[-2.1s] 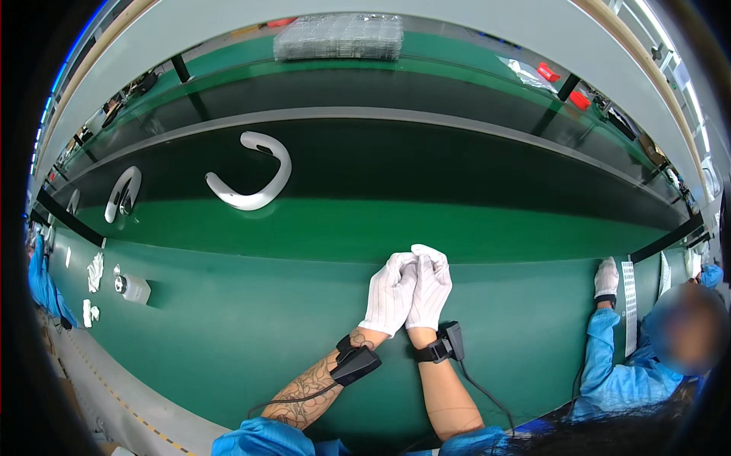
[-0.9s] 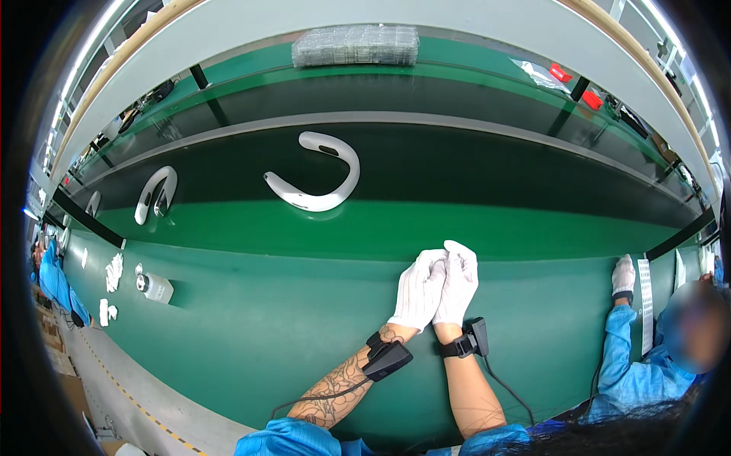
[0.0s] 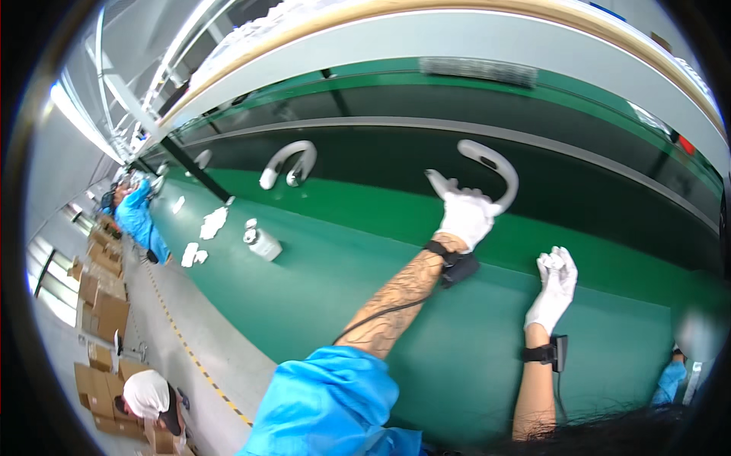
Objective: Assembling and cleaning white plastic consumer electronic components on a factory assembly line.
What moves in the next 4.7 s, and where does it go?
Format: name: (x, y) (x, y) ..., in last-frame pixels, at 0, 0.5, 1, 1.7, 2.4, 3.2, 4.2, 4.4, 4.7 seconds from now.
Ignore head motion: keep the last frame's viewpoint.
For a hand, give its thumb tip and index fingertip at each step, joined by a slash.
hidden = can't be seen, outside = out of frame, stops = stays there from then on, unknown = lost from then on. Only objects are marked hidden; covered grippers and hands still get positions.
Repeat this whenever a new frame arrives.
white U-shaped neck fan: (498, 205) (481, 283) (461, 342) (461, 340) (479, 334) (500, 211) (559, 205) stops
white U-shaped neck fan: (297, 147) (297, 147) (297, 147) (297, 147) (297, 147) (297, 147) (297, 147) (297, 147) (402, 153)
small white wiping cloth: (554, 261) (540, 263) (544, 262) (534, 264) (534, 262) (524, 262) (520, 266) (510, 260) (516, 262)
left hand: (484, 215)/(480, 213) (453, 277)/(450, 271) (436, 352)/(442, 339) (404, 333)/(406, 299) (413, 300)/(422, 296) (371, 215)/(409, 247) (447, 146)/(449, 147) (420, 147)/(424, 136) (357, 181)/(345, 171)
right hand: (556, 260)/(562, 249) (540, 261)/(545, 257) (543, 260)/(550, 252) (528, 263)/(531, 258) (529, 258)/(530, 254) (519, 261)/(522, 258) (516, 266)/(519, 261) (506, 260)/(509, 254) (513, 263)/(516, 258)

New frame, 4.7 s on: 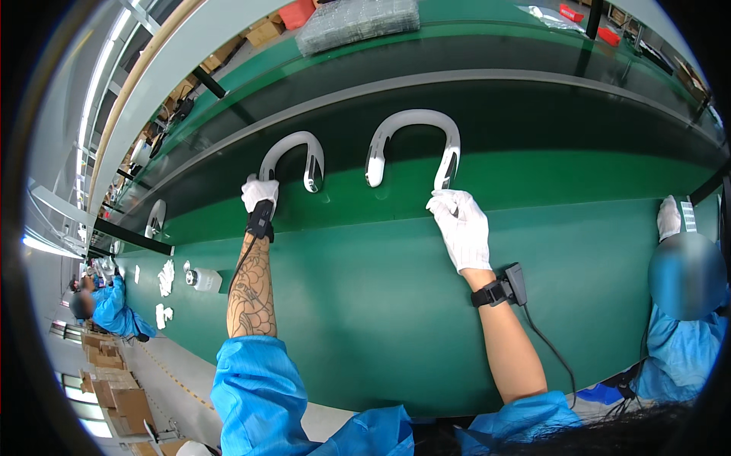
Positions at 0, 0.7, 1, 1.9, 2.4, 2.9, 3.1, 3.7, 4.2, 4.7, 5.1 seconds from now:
white U-shaped neck fan: (297, 138) (315, 135) (347, 234) (430, 287) (439, 282) (434, 283) (439, 284) (450, 287) (448, 285) (451, 289) (455, 291)
small white wiping cloth: (441, 203) (445, 198) (468, 213) (446, 270) (447, 353) (460, 316) (425, 370) (421, 352) (419, 349) (420, 350) (438, 325)
left hand: (274, 180)/(260, 175) (288, 199)/(288, 192) (344, 281)/(346, 261) (414, 272)/(419, 260) (414, 272)/(419, 259) (413, 272)/(417, 261) (414, 272)/(416, 262) (404, 270)/(409, 256) stops
right hand: (436, 205)/(440, 199) (438, 201)/(439, 189) (471, 199)/(468, 191) (442, 277)/(446, 265) (444, 355)/(448, 349) (459, 319)/(463, 314) (428, 372)/(432, 369) (422, 358)/(421, 349) (420, 354)/(417, 346) (421, 350)/(427, 350) (435, 328)/(438, 328)

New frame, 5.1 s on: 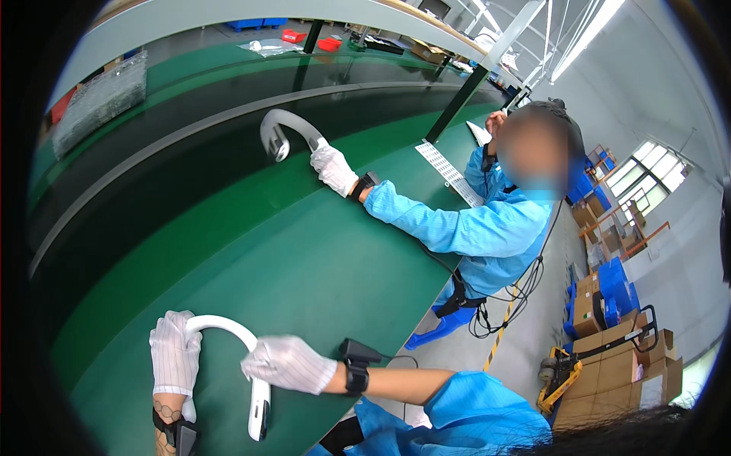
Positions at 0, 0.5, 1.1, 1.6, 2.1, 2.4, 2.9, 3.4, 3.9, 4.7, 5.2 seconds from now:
white U-shaped neck fan: (226, 324) (225, 323) (209, 318) (239, 321) (229, 295) (219, 302) (213, 309) (205, 313) (207, 305) (205, 331) (204, 362)
small white wiping cloth: (250, 364) (249, 370) (248, 351) hidden hidden hidden hidden (248, 299) (220, 300) (178, 301) (171, 350)
left hand: (192, 335)/(188, 321) (191, 336)/(187, 321) (158, 380)/(176, 373) (254, 416)/(263, 388) (229, 354)/(228, 315) (229, 382)/(221, 333) (248, 397)/(235, 353) (256, 407)/(249, 393) (261, 404)/(254, 366) (259, 416)/(251, 394) (259, 416)/(256, 404)
right hand: (249, 367)/(253, 366) (252, 375)/(254, 372) (250, 357)/(252, 354) (261, 348)/(261, 346) (248, 382)/(244, 371) (244, 348)/(246, 340) (230, 333)/(236, 327) (246, 309)/(241, 300) (235, 385)/(218, 382) (184, 297)/(187, 312) (187, 367)/(182, 359)

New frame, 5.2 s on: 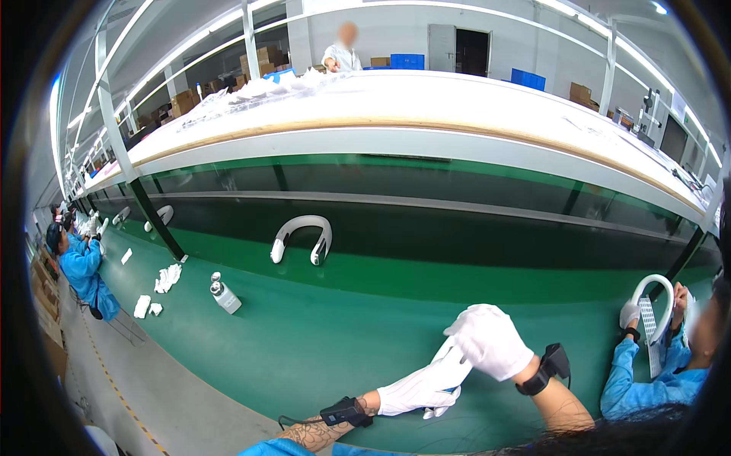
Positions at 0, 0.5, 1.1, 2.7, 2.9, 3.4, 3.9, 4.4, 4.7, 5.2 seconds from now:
white U-shaped neck fan: (457, 351) (450, 366) (469, 334) (467, 331) (468, 333) (467, 334) (456, 330) (440, 347) (427, 362) (403, 351)
left hand: (458, 398)/(455, 394) (453, 403)/(465, 390) (437, 407)/(444, 398) (429, 410)/(440, 385) (426, 400)/(436, 377) (411, 354)/(405, 339) (411, 348)/(405, 346) (400, 382)/(407, 367) (378, 418)/(387, 382) (351, 384)/(371, 379)
right hand: (455, 344)/(451, 339) (453, 356)/(454, 352) (423, 394)/(419, 373) (470, 372)/(472, 372) (467, 370)/(471, 372) (404, 408)/(414, 398) (436, 401)/(439, 386) (387, 428)/(395, 414) (389, 423)/(398, 406) (354, 431)/(361, 414)

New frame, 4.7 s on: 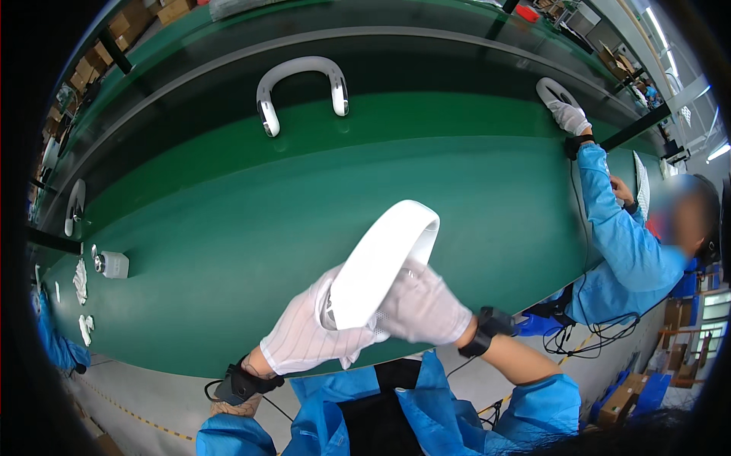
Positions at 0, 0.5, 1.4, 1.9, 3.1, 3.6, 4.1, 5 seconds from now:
white U-shaped neck fan: (402, 226) (367, 220) (274, 251) (297, 215) (276, 234) (284, 254) (226, 263) (212, 242)
left hand: (369, 332)/(354, 270) (313, 305)/(332, 275) (231, 274)/(281, 293) (262, 331)/(268, 295) (220, 310)/(250, 286) (238, 310)/(297, 295) (200, 243)/(243, 235) (183, 210)/(212, 196)
right hand: (376, 322)/(377, 295) (341, 350)/(339, 323) (291, 238)/(275, 224) (220, 337)/(214, 311) (320, 208)/(298, 224) (316, 184)/(281, 211) (224, 206)/(216, 222) (215, 245)/(184, 214)

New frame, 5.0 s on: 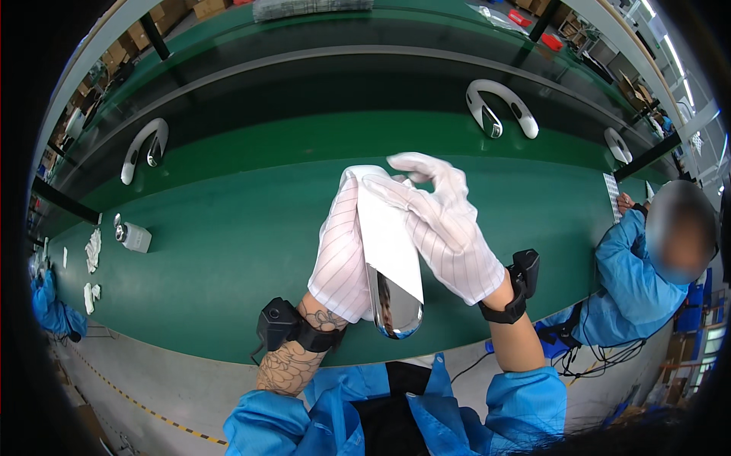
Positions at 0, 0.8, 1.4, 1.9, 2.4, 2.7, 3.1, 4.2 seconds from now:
white U-shaped neck fan: (383, 217) (372, 210) (370, 210) (366, 209) (375, 183) (329, 188) (292, 247) (312, 215)
small white wiping cloth: (394, 186) (389, 307) (367, 297) (407, 289) (421, 282) (453, 262) (429, 248) (410, 249)
left hand: (349, 178)/(392, 171) (340, 164)/(387, 175) (340, 164)/(383, 177) (343, 165)/(384, 172) (386, 194)/(409, 197) (360, 309)/(346, 310) (314, 346)/(308, 345) (359, 219)/(383, 211)
right hand: (405, 219)/(384, 180) (395, 330)/(385, 314) (379, 309)/(368, 298) (408, 304)/(412, 285) (414, 305)/(419, 284) (459, 259)/(449, 248) (436, 242)/(431, 233) (412, 253)/(410, 243)

